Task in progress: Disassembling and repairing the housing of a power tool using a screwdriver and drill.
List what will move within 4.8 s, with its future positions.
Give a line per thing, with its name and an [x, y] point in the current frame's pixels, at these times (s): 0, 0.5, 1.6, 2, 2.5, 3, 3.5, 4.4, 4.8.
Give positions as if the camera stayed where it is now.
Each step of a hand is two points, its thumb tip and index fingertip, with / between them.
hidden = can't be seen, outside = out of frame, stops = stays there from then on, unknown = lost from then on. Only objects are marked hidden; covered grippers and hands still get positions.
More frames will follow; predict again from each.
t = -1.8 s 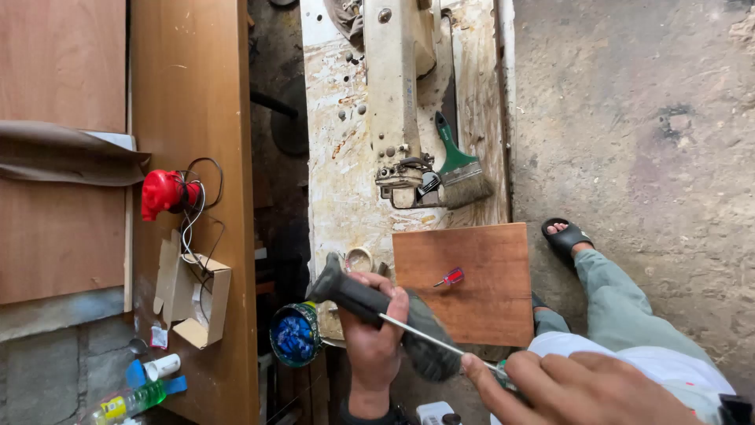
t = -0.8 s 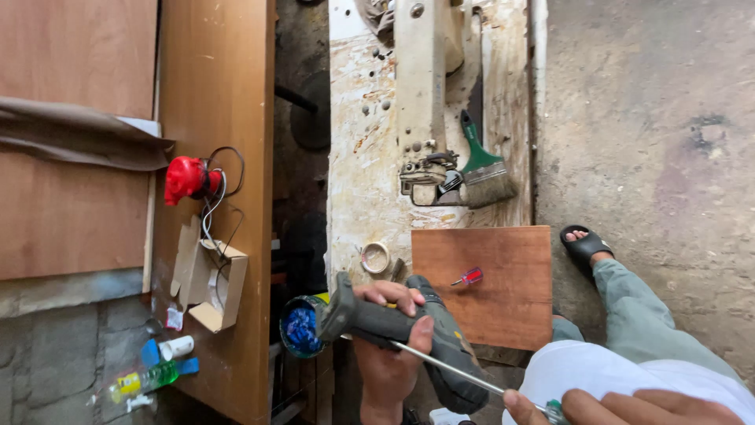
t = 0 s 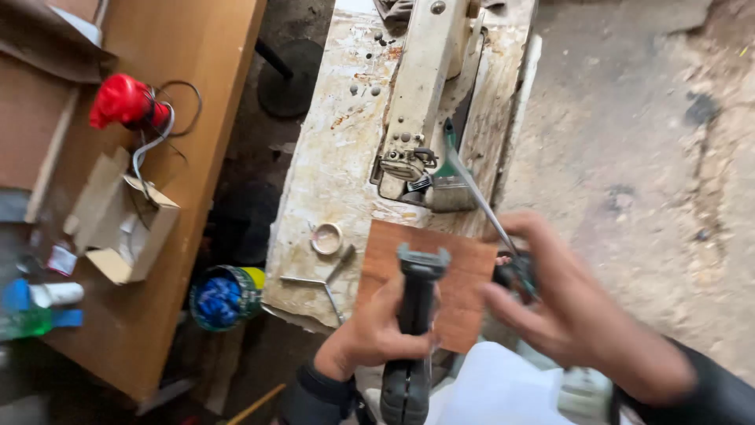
dark gray cordless drill: [415, 328] [383, 330] [391, 327] [385, 333] [390, 328] [386, 329] [387, 330] [398, 332] [387, 324]
long green-handled screwdriver: [501, 234] [411, 251] [423, 271] [471, 330] [459, 331] [447, 330] [457, 337] [465, 330] [454, 327]
left hand: [436, 345]/[434, 304] [392, 381]/[384, 305] [374, 341]/[359, 324] [384, 345]/[368, 328] [392, 340]/[378, 325] [389, 341]/[374, 324] [391, 343]/[377, 324] [404, 350]/[388, 326] [389, 334]/[374, 319]
right hand: [489, 295]/[490, 242] [397, 296]/[415, 281] [424, 295]/[428, 286] [481, 348]/[475, 329] [469, 351]/[462, 332] [452, 347]/[446, 329] [465, 351]/[458, 334] stops

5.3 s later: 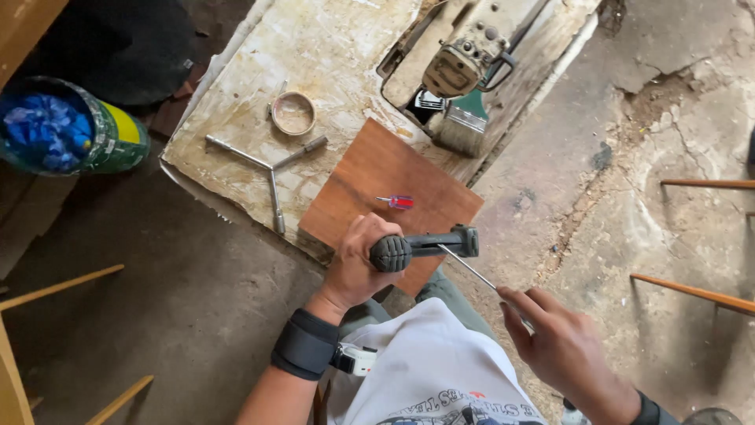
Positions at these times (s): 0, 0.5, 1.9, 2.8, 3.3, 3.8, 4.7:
dark gray cordless drill: [413, 248] [414, 249] [409, 246] [413, 249] [423, 260] [420, 247] [424, 242]
long green-handled screwdriver: [498, 290] [497, 294] [509, 285] [493, 284] [497, 287] [493, 278] [469, 280]
left hand: [399, 263]/[398, 240] [399, 269]/[398, 239] [398, 260]/[395, 233] [413, 262]/[405, 237] [422, 273]/[422, 249] [409, 267]/[419, 234] [411, 261]/[417, 229]
right hand: [505, 314]/[501, 295] [502, 313]/[499, 290] [517, 310]/[508, 283] [501, 312]/[496, 285] [505, 301]/[495, 283] [492, 291]/[482, 272] [480, 302]/[473, 278]

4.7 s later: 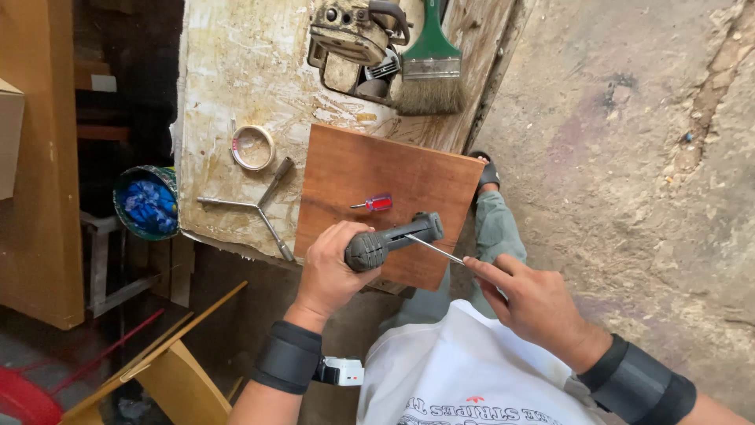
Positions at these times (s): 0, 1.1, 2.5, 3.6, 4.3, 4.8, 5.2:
long green-handled screwdriver: [462, 262] [459, 267] [462, 248] [422, 245] [434, 250] [460, 258] [452, 256]
right hand: [481, 284]/[466, 260] [470, 286]/[460, 263] [501, 273]/[472, 244] [456, 273]/[446, 246] [458, 265]/[442, 243] [477, 280]/[456, 257] [470, 274]/[453, 256]

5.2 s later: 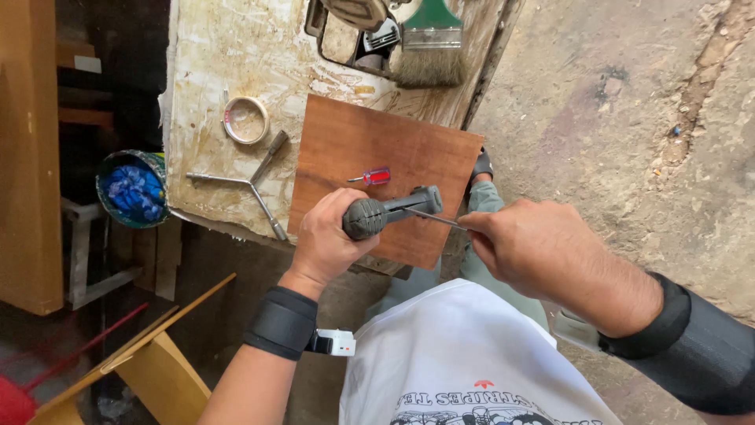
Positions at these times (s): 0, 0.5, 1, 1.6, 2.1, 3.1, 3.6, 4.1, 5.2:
dark gray cordless drill: [383, 214] [382, 212] [382, 213] [370, 239] [366, 242] [376, 226] [381, 223] [382, 223] [364, 233]
long green-handled screwdriver: [458, 224] [441, 226] [447, 234] [379, 191] [370, 195] [467, 241] [426, 239] [435, 243] [351, 162]
left hand: [375, 231]/[367, 204] [375, 230]/[367, 203] [373, 235]/[365, 204] [370, 250]/[363, 222] [360, 260]/[348, 232] [377, 243]/[363, 217] [380, 240]/[368, 214] [379, 243]/[370, 214] [369, 248]/[351, 222]
right hand: [476, 242]/[458, 225] [464, 259]/[449, 235] [466, 265]/[456, 235] [392, 206]/[400, 199] [386, 208]/[393, 202] [483, 265]/[465, 235] [465, 277]/[441, 253] [470, 280]/[450, 255] [371, 184]/[364, 159]

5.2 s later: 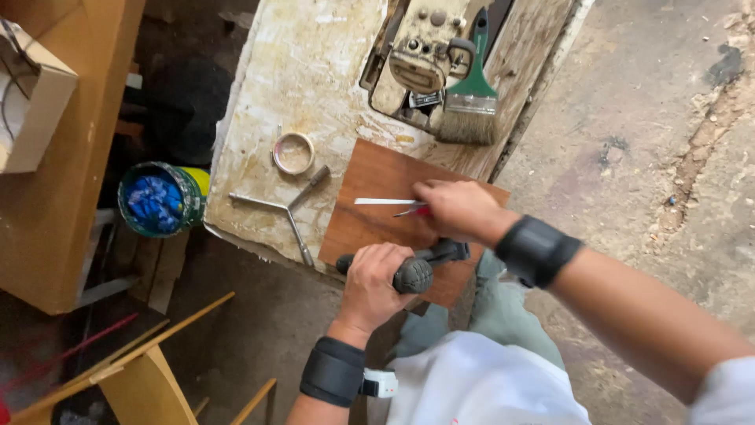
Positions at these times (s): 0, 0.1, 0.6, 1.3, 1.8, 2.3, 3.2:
dark gray cordless drill: [420, 267] [419, 265] [427, 265] [429, 266] [430, 271] [431, 246] [437, 243]
long green-handled screwdriver: [406, 202] [429, 203] [446, 263] [440, 285] [467, 256] [463, 237] [466, 240]
stubby red-handled screwdriver: [418, 211] [442, 216] [452, 262] [441, 268] [437, 276] [440, 247] [435, 255]
left hand: [422, 281]/[411, 256] [421, 280]/[411, 255] [426, 280]/[419, 251] [435, 282]/[420, 251] [461, 297]/[411, 253] [447, 240]/[402, 222] [436, 252]/[445, 238]
right hand: [422, 223]/[417, 201] [445, 227]/[446, 203] [460, 279]/[457, 254] [449, 289]/[448, 252] [448, 285]/[445, 270] [469, 270]/[466, 224] [470, 261]/[464, 227]

